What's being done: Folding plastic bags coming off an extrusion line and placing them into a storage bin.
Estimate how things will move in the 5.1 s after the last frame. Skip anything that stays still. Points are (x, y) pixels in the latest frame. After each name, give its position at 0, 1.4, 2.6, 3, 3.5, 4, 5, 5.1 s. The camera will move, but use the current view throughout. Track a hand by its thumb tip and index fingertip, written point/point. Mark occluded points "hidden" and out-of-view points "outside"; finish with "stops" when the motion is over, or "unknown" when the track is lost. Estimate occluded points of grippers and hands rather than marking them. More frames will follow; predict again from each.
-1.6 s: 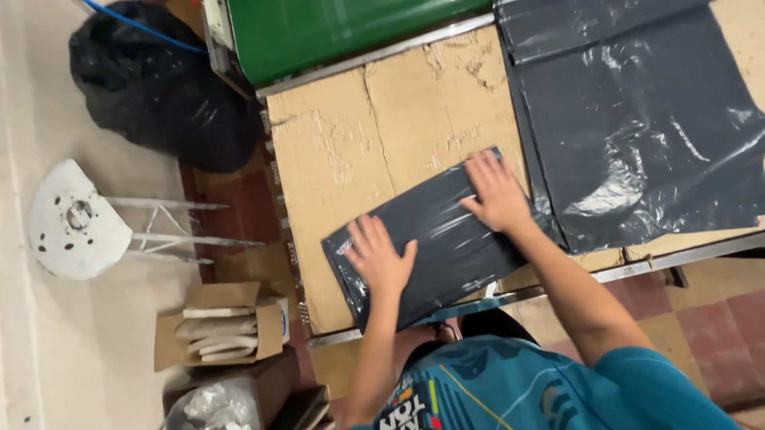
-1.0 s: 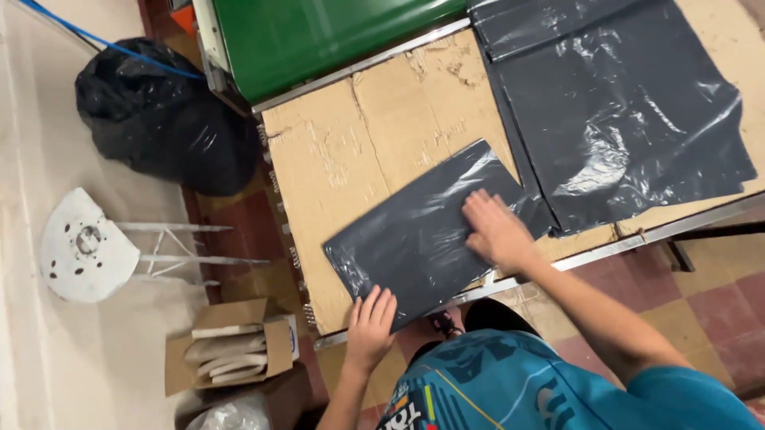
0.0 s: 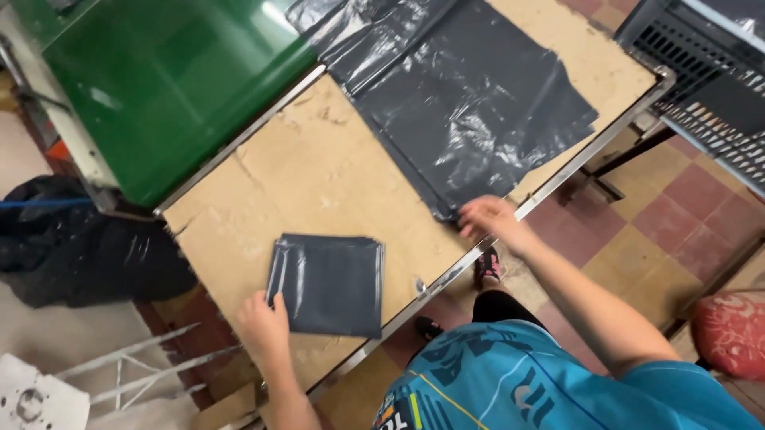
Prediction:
dark gray plastic bag: (460, 96) (468, 67) (459, 101) (453, 101) (464, 102) (478, 131) (483, 124) (481, 124)
left hand: (284, 293)/(273, 292) (469, 175)/(473, 159) (363, 71)/(351, 80) (360, 63)/(337, 75) (383, 75)/(420, 74) (387, 143)/(380, 147) (470, 115)/(442, 93) (485, 106)/(454, 86)
right hand: (467, 210)/(461, 209) (580, 26)/(565, 17) (481, 7)/(484, 4) (463, 10)/outside (462, 6)/outside (559, 87)/(556, 86) (474, 103)/(468, 75) (457, 106)/(449, 77)

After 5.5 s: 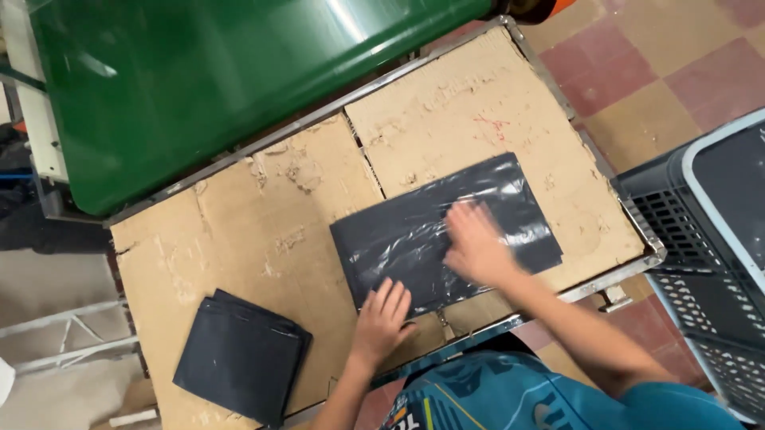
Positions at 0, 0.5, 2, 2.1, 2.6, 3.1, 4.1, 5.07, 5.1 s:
dark gray plastic bag: (442, 236) (469, 254) (220, 384) (224, 379) (229, 378) outside outside outside outside
left hand: (415, 311)/(401, 283) (423, 253)/(436, 264) (181, 355)/(169, 357) (190, 348)/(179, 350) (225, 332)/(213, 323) (281, 359)/(241, 342) (578, 321)/(582, 323) (414, 336)/(419, 338) (398, 332)/(403, 334)
right hand: (449, 249)/(454, 209) (501, 317)/(481, 310) (283, 362)/(285, 351) (286, 361)/(287, 350) (277, 355)/(291, 313) (349, 371)/(342, 350) outside (609, 253)/(614, 235) (573, 250)/(576, 233)

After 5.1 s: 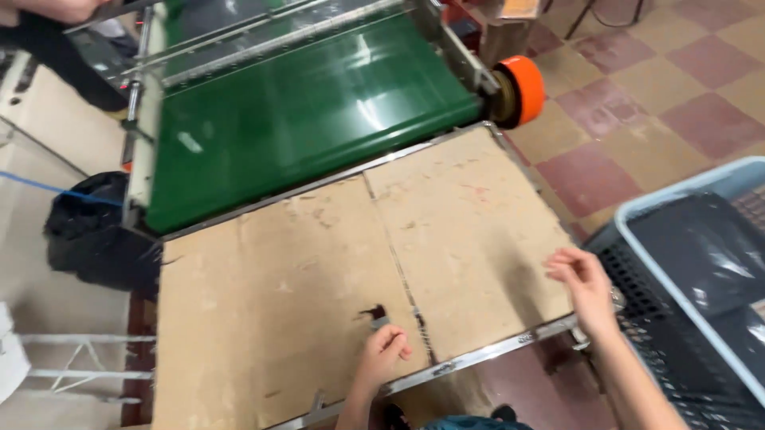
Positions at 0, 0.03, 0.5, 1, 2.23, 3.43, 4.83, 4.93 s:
dark gray plastic bag: hidden hidden hidden (215, 97) hidden (228, 296) (227, 335) (220, 332)
left hand: (401, 337)/(406, 340) (387, 334)/(392, 337) (263, 266)/(269, 268) (230, 224)/(247, 230) unknown
right hand: (558, 265)/(562, 252) (532, 263)/(534, 251) (392, 214)/(391, 220) (391, 171)/(390, 180) (385, 365)/(377, 320) (344, 317)/(346, 314) (327, 339)/(320, 331) (310, 350)/(311, 329)

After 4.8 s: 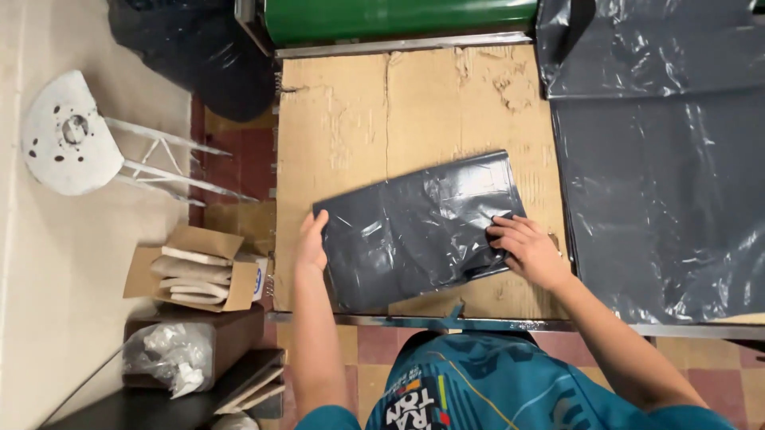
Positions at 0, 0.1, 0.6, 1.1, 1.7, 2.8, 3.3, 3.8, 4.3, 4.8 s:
dark gray plastic bag: (421, 233) (420, 229) (416, 233) (414, 235) (426, 265) (393, 244) stops
dark gray plastic bag: (660, 155) (660, 155) (660, 155) (660, 155) (660, 155) (679, 155) outside outside (627, 186) (639, 181)
left hand: (325, 208)/(323, 204) (333, 211)/(315, 202) (392, 219)/(363, 193) (382, 271)/(359, 241) (390, 265)/(396, 264) (599, 278)/(645, 259) (740, 312)/(741, 302) outside (587, 102)/(561, 92) (584, 110)/(569, 96)
right hand: (499, 257)/(494, 246) (485, 267)/(487, 241) (425, 201)/(442, 159) (446, 241)/(456, 203) (451, 307)/(445, 299) outside outside outside outside (754, 113)/outside

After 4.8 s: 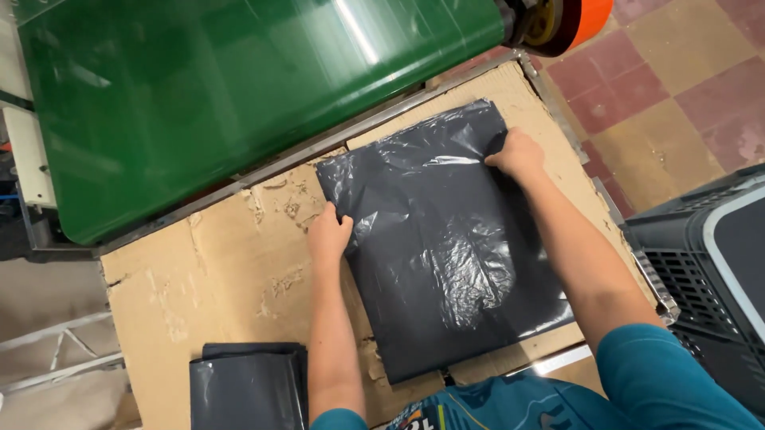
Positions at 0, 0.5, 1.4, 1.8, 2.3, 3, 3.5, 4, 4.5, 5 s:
dark gray plastic bag: (249, 388) (249, 388) (249, 388) (249, 388) (249, 388) (249, 388) (249, 388) (249, 388) (268, 388) hidden
dark gray plastic bag: (442, 239) (449, 267) (478, 302) (466, 291) (461, 305) (483, 303) (497, 292) (474, 358) (357, 381) (233, 419)
left hand: (345, 219)/(332, 208) (372, 210)/(418, 210) (492, 320)/(477, 293) (412, 309)/(377, 293) (407, 331)/(369, 307) (426, 290)/(447, 315) (442, 287)/(419, 289) (410, 381)/(393, 382) (196, 424)/(193, 421) (186, 429)/(184, 427)
right hand: (484, 163)/(510, 143) (478, 183)/(478, 172) (462, 356)/(454, 298) (497, 284)/(515, 243) (491, 264)/(506, 224) (517, 356)/(516, 363) (540, 314)/(537, 317) (526, 309)/(508, 302) (379, 348)/(383, 348) (227, 395)/(233, 404)

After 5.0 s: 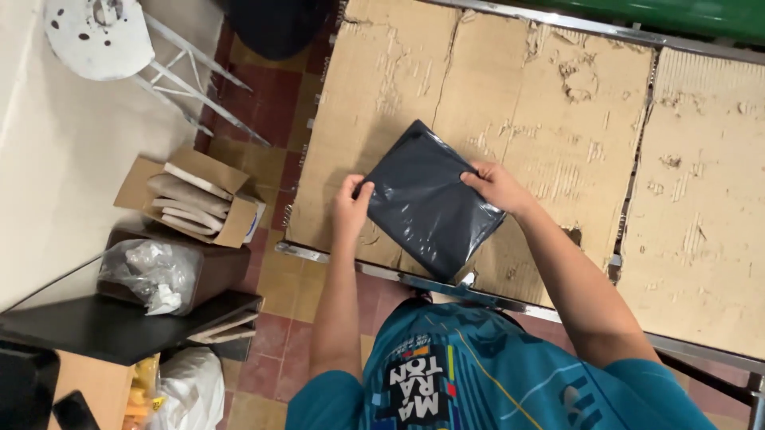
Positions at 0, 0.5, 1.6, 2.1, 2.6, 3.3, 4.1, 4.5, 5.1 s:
dark gray plastic bag: (430, 201) (442, 195) outside outside outside outside hidden hidden hidden
left hand: (372, 182)/(365, 180) (419, 197)/(396, 163) (751, 321)/outside (736, 325)/(730, 315) (709, 318)/(698, 309) (680, 309)/(675, 303) (458, 224)/(457, 223) (473, 178)/(465, 163) (492, 89)/(485, 88)
right hand: (457, 174)/(462, 184) (414, 270)/(407, 235) outside outside outside outside (611, 225)/(664, 207) (603, 230)/(664, 208) (698, 132)/(691, 132)

